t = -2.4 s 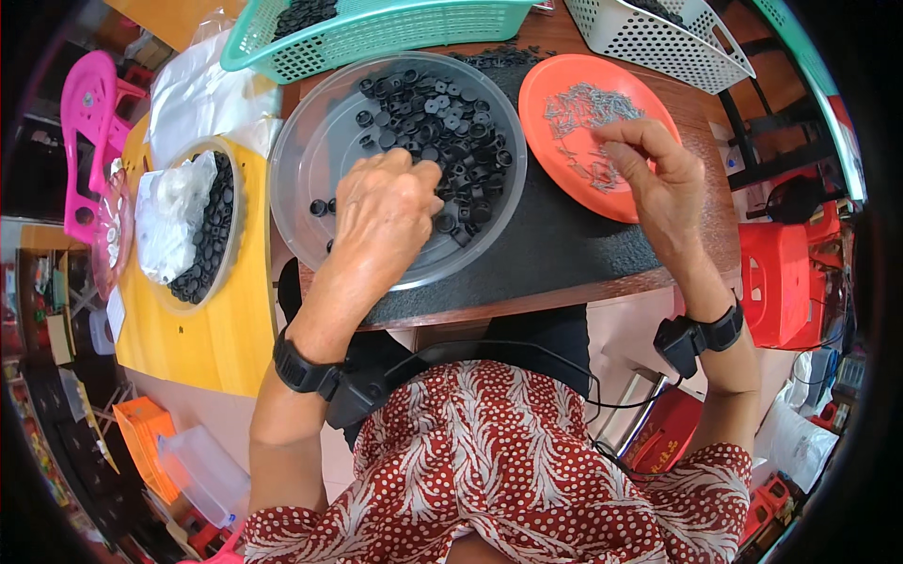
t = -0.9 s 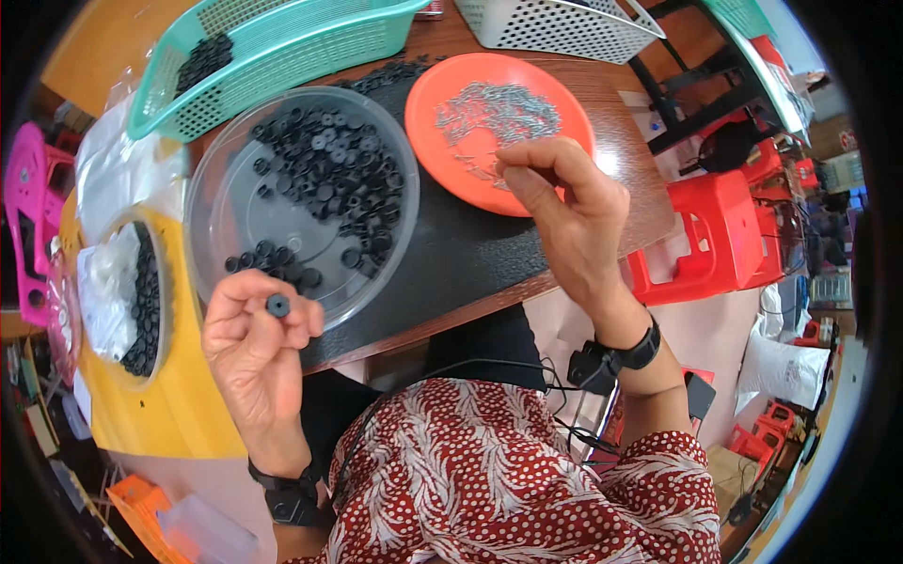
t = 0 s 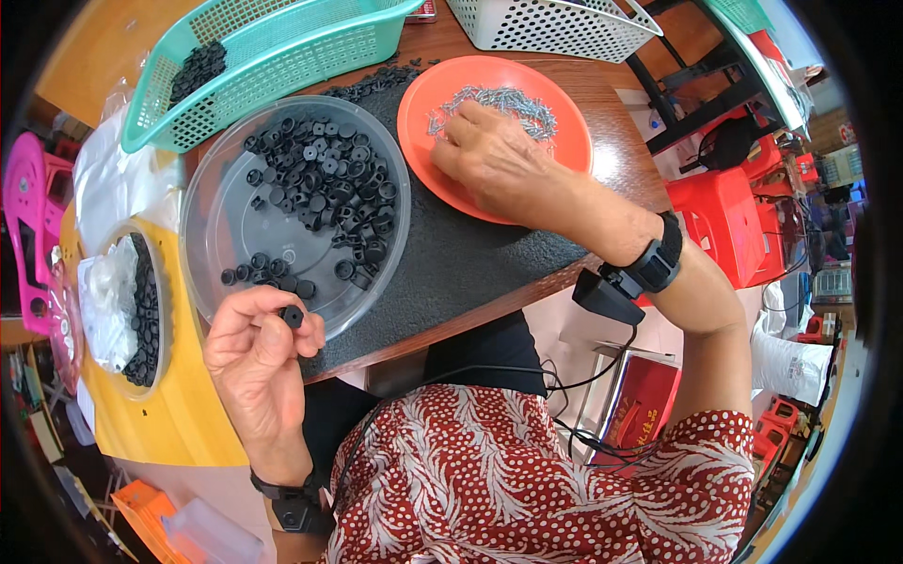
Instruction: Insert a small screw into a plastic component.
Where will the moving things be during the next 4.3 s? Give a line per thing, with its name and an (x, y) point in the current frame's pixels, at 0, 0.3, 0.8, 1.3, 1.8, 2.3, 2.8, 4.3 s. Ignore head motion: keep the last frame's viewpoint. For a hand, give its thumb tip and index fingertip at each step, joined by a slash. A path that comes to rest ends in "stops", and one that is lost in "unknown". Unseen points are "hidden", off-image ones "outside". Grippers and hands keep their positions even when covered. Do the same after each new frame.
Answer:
black round plastic cap: (291, 317) (290, 320) (298, 318) (311, 321) (321, 314) (328, 318) (335, 291) (328, 312)
small silver screw-like spring: hidden hidden hidden hidden hidden hidden (364, 277) (335, 299)
left hand: (267, 321)/(278, 300) (264, 324)/(280, 300) (273, 322)/(291, 299) (285, 324)/(302, 298) (298, 317)/(311, 295) (302, 320)/(316, 298) (305, 289)/(334, 273) (300, 313)/(324, 285)
right hand: (463, 166)/(463, 161) (486, 151)/(478, 142) (495, 161)/(482, 150) (491, 145)/(490, 148) (498, 141)/(494, 142) (492, 150)/(480, 141) (388, 277)/(371, 250) (360, 292)/(344, 263)

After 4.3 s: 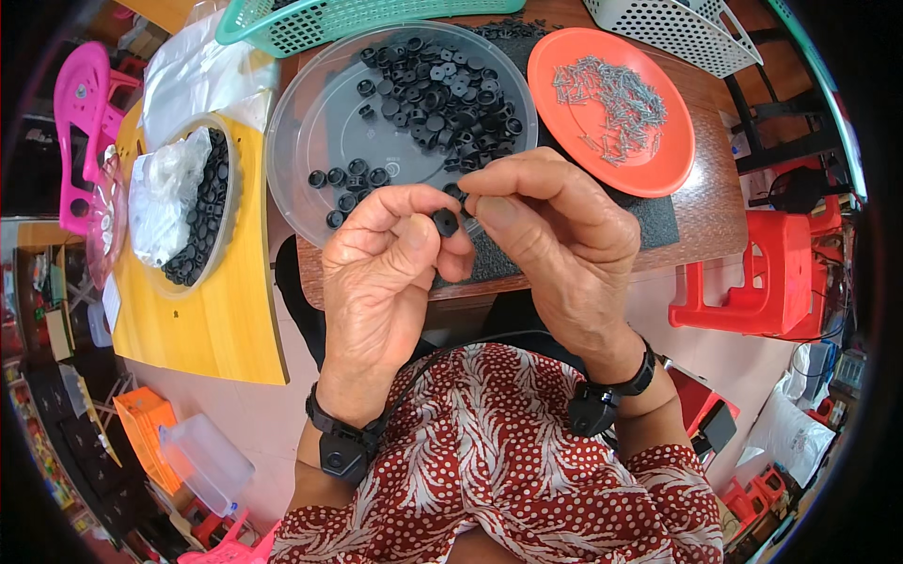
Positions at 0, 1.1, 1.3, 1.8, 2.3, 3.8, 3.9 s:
black round plastic cap: (444, 223) (439, 247) (398, 254) (302, 260) (297, 249) (332, 223) (339, 223)
small silver screw-like spring: (463, 207) (424, 246) (417, 252) (309, 258) (304, 248) (346, 217) (354, 215)
left hand: (418, 215)/(442, 196) (432, 251)/(429, 225) (384, 253)/(383, 225) (275, 265)/(297, 234) (262, 263)/(291, 234) (314, 238)/(330, 207) (318, 231)/(333, 205)
right hand: (491, 206)/(483, 173) (464, 256)/(468, 233) (443, 286)/(434, 239) outside outside (409, 206)/(388, 170) (404, 211)/(382, 180)

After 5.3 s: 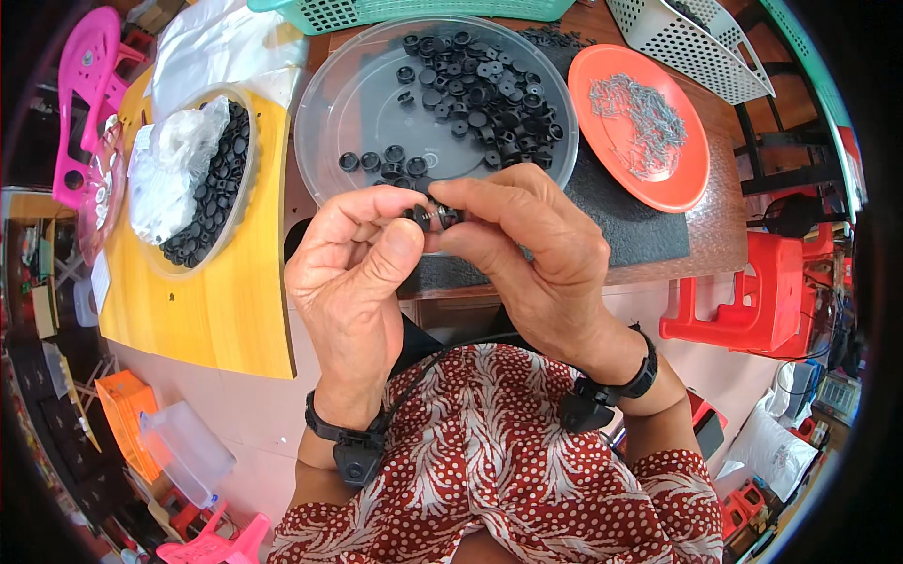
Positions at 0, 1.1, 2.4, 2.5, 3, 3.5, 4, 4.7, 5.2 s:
black round plastic cap: (419, 219) (473, 210) (490, 220) (490, 223) hidden hidden hidden hidden hidden
small silver screw-like spring: (436, 213) (490, 209) hidden hidden hidden hidden hidden hidden hidden
black cylindrical plastic housing: (450, 216) (509, 207) (504, 213) (502, 217) (494, 225) (499, 229) (510, 224) (524, 226) hidden
left hand: (410, 228)/(400, 197) (473, 222)/(454, 186) (501, 238)/(474, 197) (504, 243)/(477, 198) (504, 249)/(477, 209) (511, 254)/(486, 214) (528, 248)/(500, 215) (549, 252)/(499, 232) (523, 270)/(510, 207)
right hand: (458, 237)/(450, 191) (530, 210)/(505, 179) (524, 223)/(520, 188) (521, 226)/(521, 192) (516, 227)/(513, 207) (518, 237)/(514, 217) (531, 230)/(529, 214) (546, 235)/(545, 225) (629, 172)/(608, 155)

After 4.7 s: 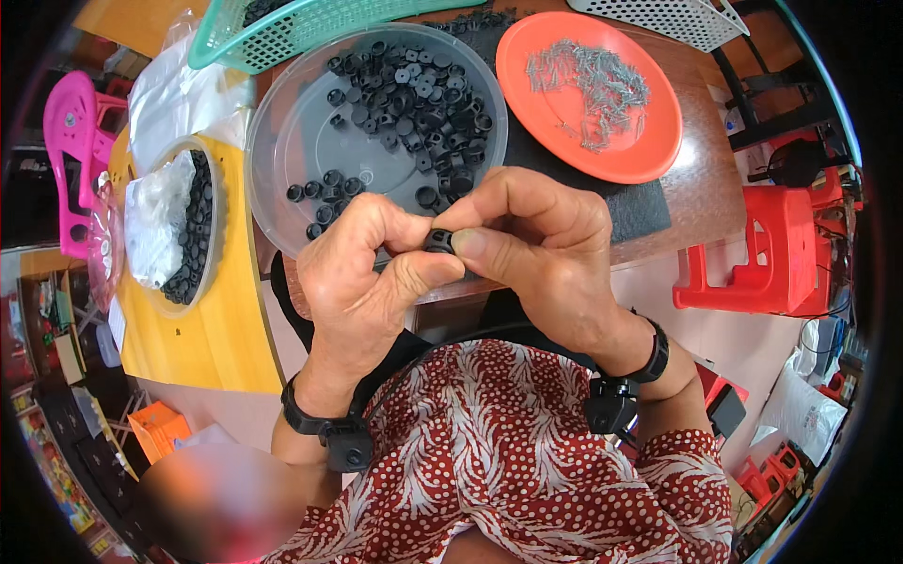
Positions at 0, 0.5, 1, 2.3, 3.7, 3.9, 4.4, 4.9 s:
black round plastic cap: hidden hidden hidden (349, 192) (380, 232) (381, 232) (399, 233) (403, 243)
small silver screw-like spring: hidden hidden hidden hidden hidden hidden (476, 180) (413, 239)
left hand: (469, 265)/(418, 251) (455, 282)/(421, 225) (308, 204)/(294, 176) (344, 195)/(340, 164) (365, 236)/(367, 207) (365, 234)/(374, 204) (380, 241)/(397, 210) (394, 256)/(390, 213)
right hand: (468, 246)/(462, 236) (553, 159)/(531, 143) outside (604, 124)/(602, 116) (586, 114)/(595, 114) (597, 107)/(592, 95) (503, 190)/(493, 163) (447, 251)/(441, 230)

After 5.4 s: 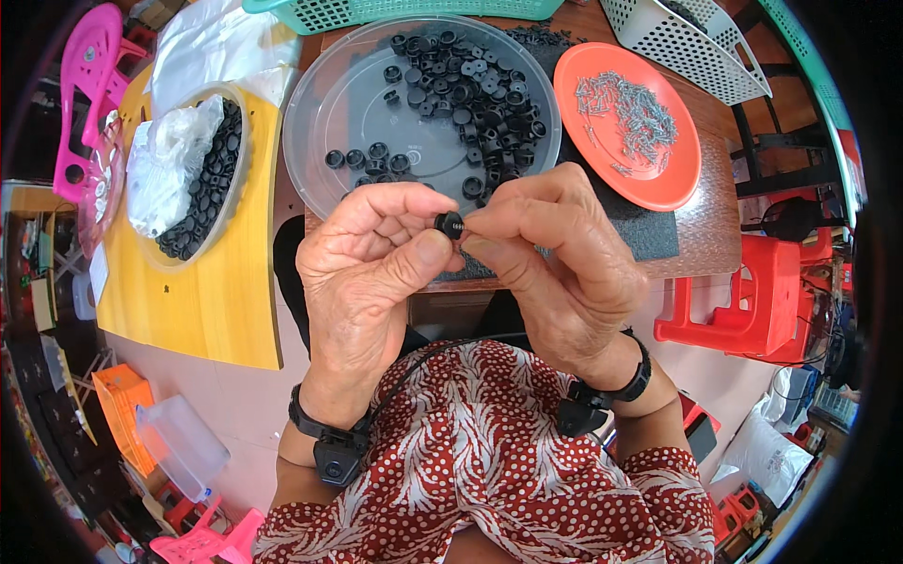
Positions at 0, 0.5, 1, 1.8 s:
black round plastic cap: (449, 224) (442, 246) (440, 251) (366, 254)
small silver screw-like spring: (460, 226) (456, 248) (452, 252) (381, 251)
left hand: (448, 237)/(433, 197) (442, 263)/(425, 220) (441, 267)/(423, 229) (369, 269)/(356, 239)
right hand: (481, 243)/(486, 220) (475, 260)/(480, 239) (473, 255)/(473, 233) (490, 197)/(478, 168)

